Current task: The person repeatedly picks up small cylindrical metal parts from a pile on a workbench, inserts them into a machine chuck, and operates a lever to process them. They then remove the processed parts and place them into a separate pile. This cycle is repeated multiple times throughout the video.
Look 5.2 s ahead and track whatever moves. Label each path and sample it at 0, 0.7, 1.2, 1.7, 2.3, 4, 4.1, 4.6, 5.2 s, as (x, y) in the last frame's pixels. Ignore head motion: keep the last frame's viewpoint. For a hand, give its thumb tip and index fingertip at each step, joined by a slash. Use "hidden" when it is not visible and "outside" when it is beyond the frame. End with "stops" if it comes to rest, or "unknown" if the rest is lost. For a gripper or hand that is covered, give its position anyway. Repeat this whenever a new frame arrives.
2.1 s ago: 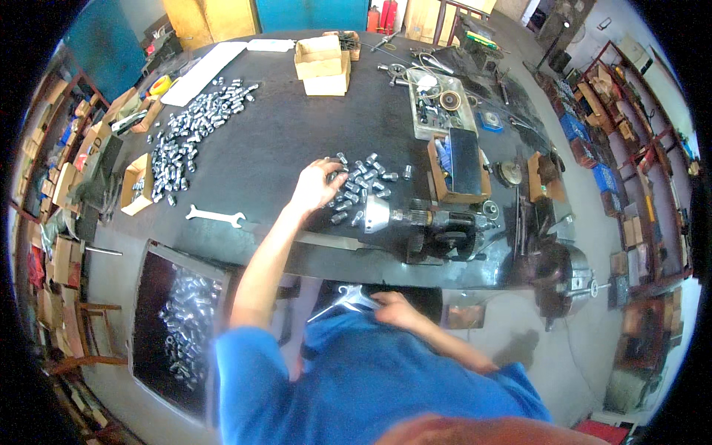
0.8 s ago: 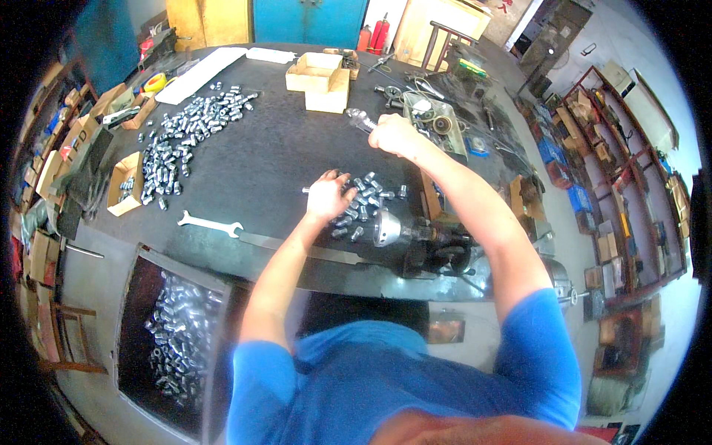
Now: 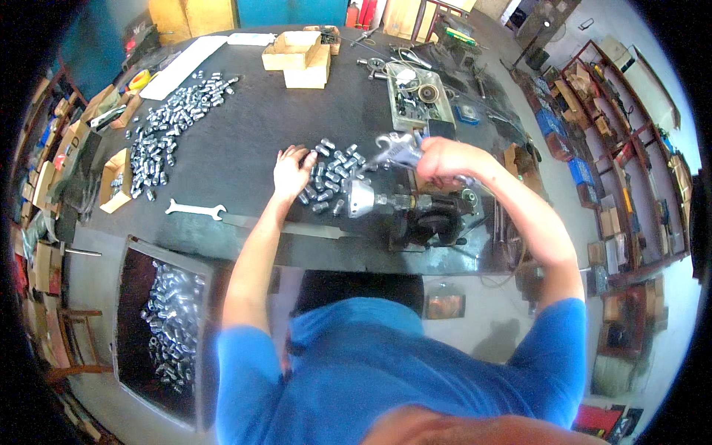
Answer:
metal air blow gun: (398, 150) (364, 146) (411, 137) (446, 145) (402, 144) (407, 148) (412, 153) (443, 145) (355, 295)
small threaded metal fitting: (387, 162) (387, 162) (387, 162) (386, 159) hidden (366, 158) (366, 158) (366, 158) hidden
left hand: (314, 155)/(308, 150) (314, 154)/(310, 148) (315, 153)/(310, 148) (383, 159)/(380, 145) (350, 151)/(354, 144) (316, 132)/(312, 129) (306, 132)/(300, 128) (305, 142)/(301, 139) (301, 201)/(291, 194)
right hand: (427, 174)/(434, 174) (399, 163)/(407, 163) (439, 156)/(447, 161) (465, 166)/(473, 167) (427, 168)/(435, 170) (432, 166)/(438, 167) (435, 170)/(443, 172) (464, 166)/(472, 172) (374, 316)/(371, 309)

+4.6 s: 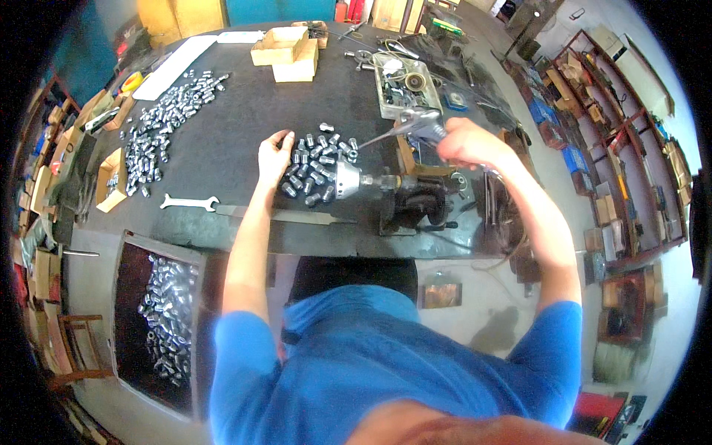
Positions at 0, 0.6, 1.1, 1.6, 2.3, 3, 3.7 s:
metal air blow gun: (423, 125) (345, 282) (338, 275) stops
small threaded metal fitting: (289, 190) (283, 190) (294, 180) (332, 182) stops
black machine crank handle: (451, 225) (451, 225) (451, 225) (451, 225) (462, 228) (462, 178) (464, 160)
left hand: (292, 133)/(288, 131) (290, 191)/(280, 185) (301, 188)/(298, 184) (322, 177)/(325, 173) (327, 184)/(330, 172) stops
right hand: (447, 147)/(456, 152) (367, 303)/(364, 296) (393, 300)/(380, 284) (465, 240)/(459, 240) (476, 216)/(474, 215) (463, 168)/(458, 166) (470, 158)/(464, 157)

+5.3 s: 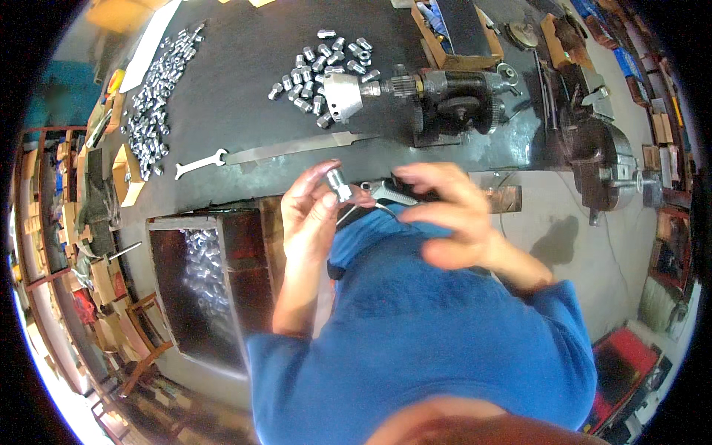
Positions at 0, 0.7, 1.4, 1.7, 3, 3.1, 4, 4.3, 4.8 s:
small threaded metal fitting: (338, 185) (364, 199) (338, 178) (266, 193) hidden hidden hidden hidden hidden
small threaded metal fitting: (325, 120) (325, 120) (325, 120) (325, 120) (319, 120) (313, 128) (360, 179) (366, 180) (371, 184)
left hand: (331, 196)/(338, 160) (359, 214)/(351, 173) (346, 194)/(325, 163) (277, 203)/(252, 186) (324, 129)/(324, 118) (317, 127)/(315, 117) (345, 181)/(367, 167) (344, 185)/(374, 171) (346, 192)/(380, 179)
right hand: (430, 253)/(412, 212) (396, 246)/(370, 218) (403, 244)/(376, 217) (367, 337)/(323, 331) (432, 236)/(403, 216) (432, 232)/(406, 212) (390, 225)/(365, 198) (397, 226)/(372, 200) (394, 245)/(372, 205)

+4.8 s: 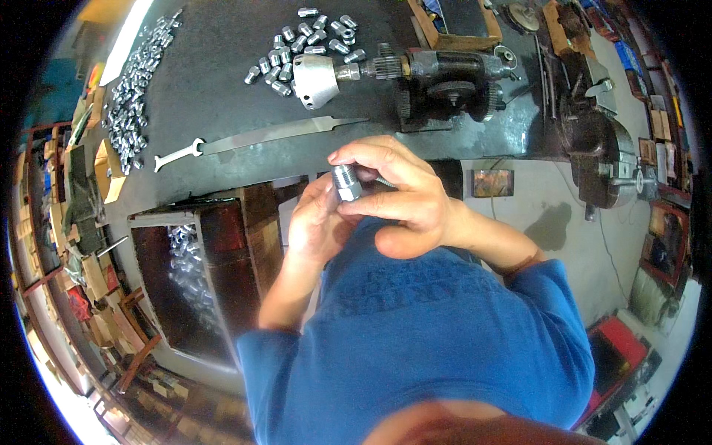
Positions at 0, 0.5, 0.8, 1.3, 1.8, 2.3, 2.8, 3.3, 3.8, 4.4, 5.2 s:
small threaded metal fitting: (346, 182) (342, 167) (343, 168) (291, 125) (300, 88) (287, 85) (291, 86) (295, 88) (300, 82) (305, 80) (298, 82)
black machine crank handle: (495, 113) (495, 113) (495, 113) (495, 113) (495, 113) (520, 117) (561, 62) (548, 68) (520, 41) (507, 112) (536, 58)
silver conical machine chuck: (316, 80) (316, 80) (316, 80) (316, 80) (316, 80) (315, 86) (302, 85) (309, 81) (335, 76) (346, 72) (331, 73)
left hand: (322, 186)/(361, 170) (325, 178)/(352, 155) (322, 182)/(351, 157) (292, 137)/(290, 117) (291, 85)/(304, 76) (292, 102)/(290, 84) (255, 90)/(261, 88) (289, 75)/(295, 79) (297, 72)/(295, 79) (303, 70)/(303, 74) (290, 69)/(299, 73)
right hand: (374, 248)/(351, 201) (371, 214)/(350, 191) (370, 216)/(350, 192) (423, 194)/(409, 163) (513, 154)/(504, 134) (508, 107)/(502, 95) (541, 46)/(530, 37) (563, 60)/(553, 49) (530, 26)/(524, 25) (524, 94)/(517, 94) (549, 43)/(544, 36)

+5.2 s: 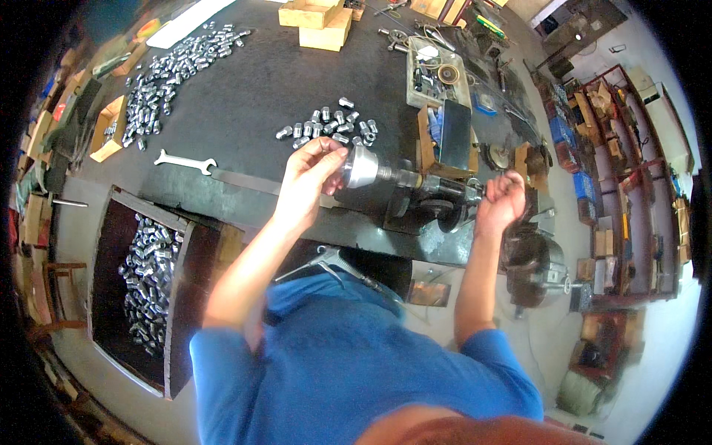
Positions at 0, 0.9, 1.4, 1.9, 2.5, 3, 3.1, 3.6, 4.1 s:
small threaded metal fitting: (344, 162) (279, 187) (280, 205) (289, 196) (219, 206) hidden hidden hidden hidden
small threaded metal fitting: hidden (305, 158) (305, 158) (305, 158) (305, 158) (305, 158) (305, 158) (309, 159) (291, 163)
black machine crank handle: (500, 192) (504, 221) (468, 226) stops
left hand: (341, 150)/(343, 156) (273, 197)/(273, 162) (300, 228)/(259, 186) (314, 213)/(267, 178) (231, 214)/(206, 195) (231, 198)/(218, 179) (283, 175)/(277, 156) (306, 167)/(302, 151) (296, 167)/(292, 157)
right hand: (512, 180)/(509, 175) (524, 216)/(517, 207) (478, 215)/(472, 211) (480, 219)/(472, 214) stops

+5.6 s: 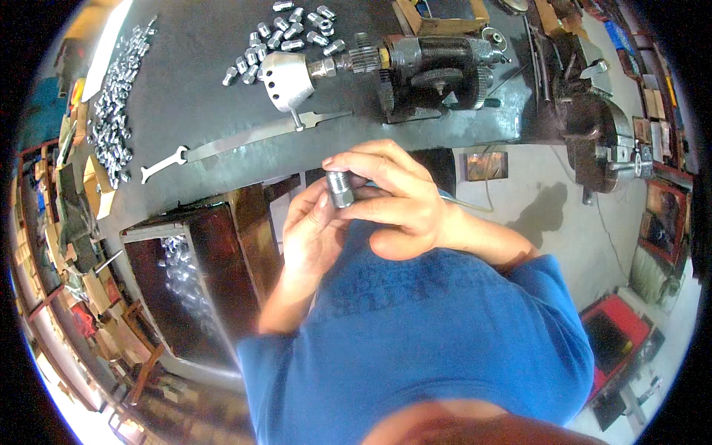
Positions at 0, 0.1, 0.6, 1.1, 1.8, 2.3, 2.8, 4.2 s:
small threaded metal fitting: (340, 189) (340, 191) (345, 170) (275, 147) (261, 98) (265, 91) stops
black machine crank handle: (491, 102) (491, 102) (491, 102) (491, 102) (491, 102) (497, 112) (524, 116) (506, 112)
silver conical machine chuck: (287, 79) (287, 79) (287, 79) (287, 79) (287, 79) (286, 81) (209, 117) (283, 83)
left hand: (317, 198)/(355, 172) (321, 199)/(361, 174) (334, 188)/(339, 162) (282, 161)/(278, 138) (263, 90)/(277, 81) (272, 85)/(281, 70) (271, 78)/(286, 78) (277, 76)/(280, 72)
right hand: (376, 231)/(354, 209) (377, 233)/(356, 212) (366, 219)/(355, 189) (418, 210)/(407, 178) (517, 101)/(506, 89) (525, 90)/(515, 84) (550, 92)/(543, 88) (522, 86)/(514, 86)

